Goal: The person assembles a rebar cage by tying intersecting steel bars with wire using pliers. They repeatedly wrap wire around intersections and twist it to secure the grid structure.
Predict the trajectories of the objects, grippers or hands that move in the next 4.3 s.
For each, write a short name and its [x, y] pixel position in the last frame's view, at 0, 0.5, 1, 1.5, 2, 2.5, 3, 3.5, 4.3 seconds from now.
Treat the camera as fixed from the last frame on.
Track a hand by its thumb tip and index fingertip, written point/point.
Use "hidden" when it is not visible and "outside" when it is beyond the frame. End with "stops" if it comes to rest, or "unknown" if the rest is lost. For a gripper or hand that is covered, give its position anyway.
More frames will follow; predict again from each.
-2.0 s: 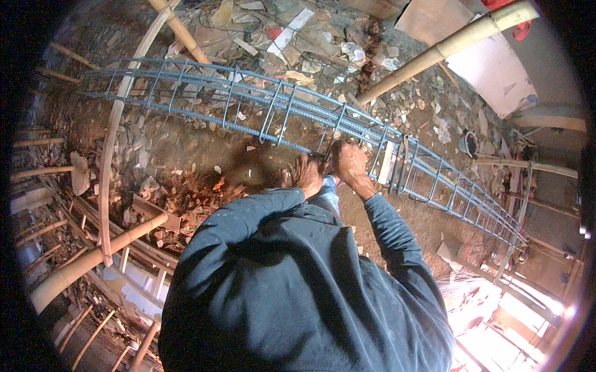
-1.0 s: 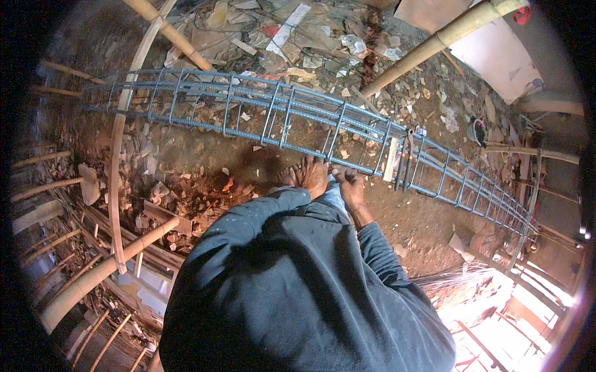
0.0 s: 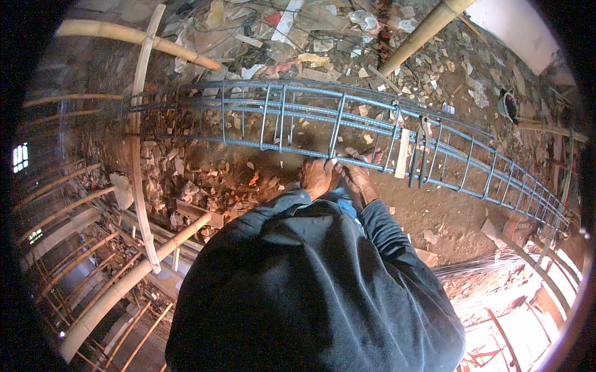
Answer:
left hand: [335, 160]/[327, 164] [334, 162]/[328, 160] [335, 161]/[329, 158] [337, 159]/[332, 158] [332, 167]/[331, 163] [325, 150]/[327, 161] [324, 144]/[329, 161] [327, 152]/[327, 162] [326, 143]/[329, 155]
right hand: [341, 158]/[345, 150] [340, 153]/[337, 151] [340, 170]/[345, 173] [345, 147]/[350, 146] [339, 159]/[346, 160] [330, 175]/[343, 153] [325, 172]/[343, 155] [331, 169]/[344, 160] [337, 170]/[339, 160]

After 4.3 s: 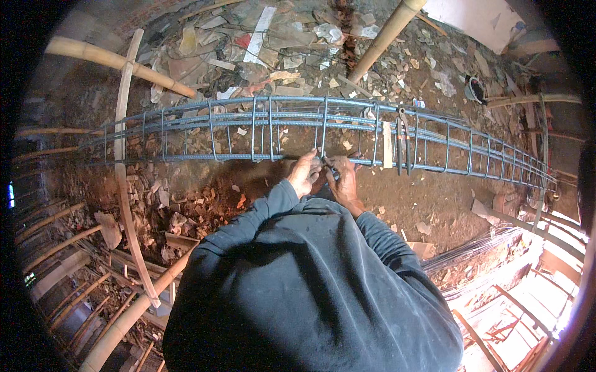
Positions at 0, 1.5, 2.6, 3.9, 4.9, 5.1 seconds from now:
steel pincer pliers with dark and orange handles: [403, 139] [403, 139] [403, 139] [402, 132] [350, 189] [352, 190]
short piece of thin tie wire: [322, 161] [318, 163] [320, 162] [322, 156] [339, 164] [336, 164]
left hand: [313, 147]/[317, 160] [314, 167]/[315, 164] [317, 163]/[317, 161] [323, 156]/[316, 152] [366, 183]/[372, 196] [360, 181]/[372, 188]
right hand: [328, 171]/[329, 161] [321, 168]/[327, 163] [325, 167]/[330, 162] [399, 141]/[414, 133] [368, 199]/[366, 182] [372, 191]/[370, 184]

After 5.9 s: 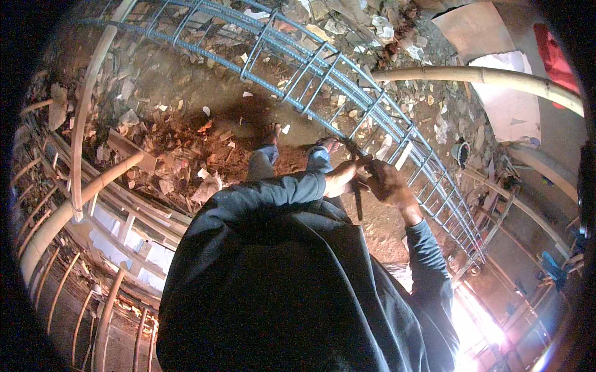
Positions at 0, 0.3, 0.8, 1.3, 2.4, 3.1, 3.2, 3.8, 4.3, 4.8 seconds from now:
steel pincer pliers with dark and orange handles: [359, 172] [359, 178] [341, 176] [325, 165] [334, 168] [313, 167] [311, 165] [313, 165] [324, 169] [321, 172]
short piece of thin tie wire: [346, 140] [347, 141] [340, 141] [324, 135] [322, 141] [312, 141] [310, 140] [317, 138] [332, 140] [329, 143]
left hand: [365, 162]/[370, 168] [368, 164]/[368, 174] [349, 173]/[340, 175] [361, 131]/[336, 111] [341, 113]/[324, 113] [347, 120]/[335, 116] [345, 118]/[335, 114] [349, 114]/[336, 109] [358, 119]/[341, 112] [363, 123]/[348, 121]
right hand: [366, 180]/[364, 166] [356, 187]/[365, 174] [331, 189]/[334, 187] [317, 186]/[320, 184] [329, 195]/[344, 182] [306, 179]/[315, 178] [302, 178]/[312, 175] [304, 173]/[304, 174] [301, 187]/[299, 186] [307, 188]/[301, 190]

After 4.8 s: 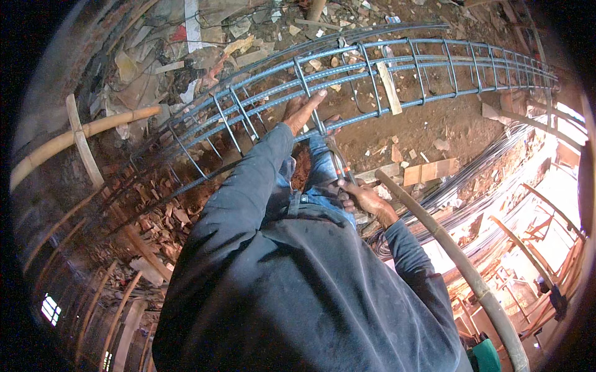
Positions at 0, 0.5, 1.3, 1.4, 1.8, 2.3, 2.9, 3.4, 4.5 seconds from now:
steel pincer pliers with dark and orange handles: [340, 163] [348, 160] [338, 159] [337, 161] [341, 162] [347, 157] [352, 161] [350, 155] [344, 160]
left hand: [324, 93]/[319, 96] [325, 92]/[322, 98] [318, 93]/[306, 93] [317, 93]/[306, 91] [316, 92]/[307, 92] [323, 92]/[313, 96] [325, 100]/[317, 104] stops
right hand: [342, 186]/[342, 186] [348, 179]/[352, 173] [343, 174]/[342, 169] [340, 176]/[339, 179] [346, 191]/[342, 185] [359, 179]/[369, 160] [358, 178]/[361, 173] [356, 174]/[359, 166] [346, 177]/[350, 171]

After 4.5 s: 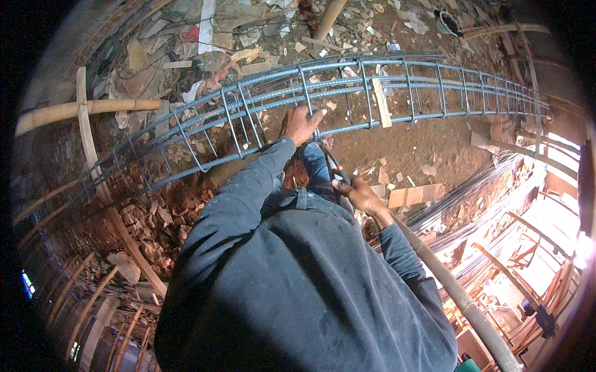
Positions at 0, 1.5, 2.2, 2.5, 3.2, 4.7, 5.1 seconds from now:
steel pincer pliers with dark and orange handles: [333, 168] [343, 151] [331, 167] [309, 167] [305, 162] [329, 166] [327, 167]
left hand: [322, 113]/[313, 117] [315, 110]/[305, 123] [322, 112]/[309, 123] [320, 110]/[313, 118] [301, 129]/[301, 127] [312, 121]/[300, 111] [310, 116]/[302, 117]
right hand: [335, 183]/[338, 179] [363, 165]/[358, 159] [329, 185]/[333, 194] [303, 173]/[303, 186] [293, 179]/[291, 172] [334, 184]/[337, 176] [325, 178]/[330, 181]

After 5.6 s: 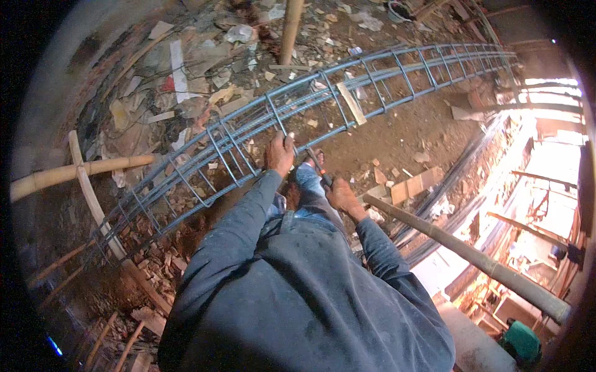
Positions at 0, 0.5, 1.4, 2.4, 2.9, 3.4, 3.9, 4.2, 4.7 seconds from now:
steel pincer pliers with dark and orange handles: [320, 168] [372, 252] [392, 138] [375, 78] [381, 85] stops
left hand: [292, 134]/[286, 139] [289, 135]/[282, 143] [290, 135]/[287, 144] [292, 137]/[288, 141] [290, 140]/[278, 137] [294, 135]/[282, 146] [286, 125]/[262, 125] [361, 123]/[339, 115] [452, 139]/[436, 131]
right hand: [327, 187]/[329, 181] [362, 251]/[360, 253] [378, 149]/[389, 145] [377, 93]/[388, 87] [373, 161]/[378, 164] [337, 165]/[335, 168] [366, 179]/[363, 182] [383, 198]/[379, 201] [410, 185]/[405, 187]

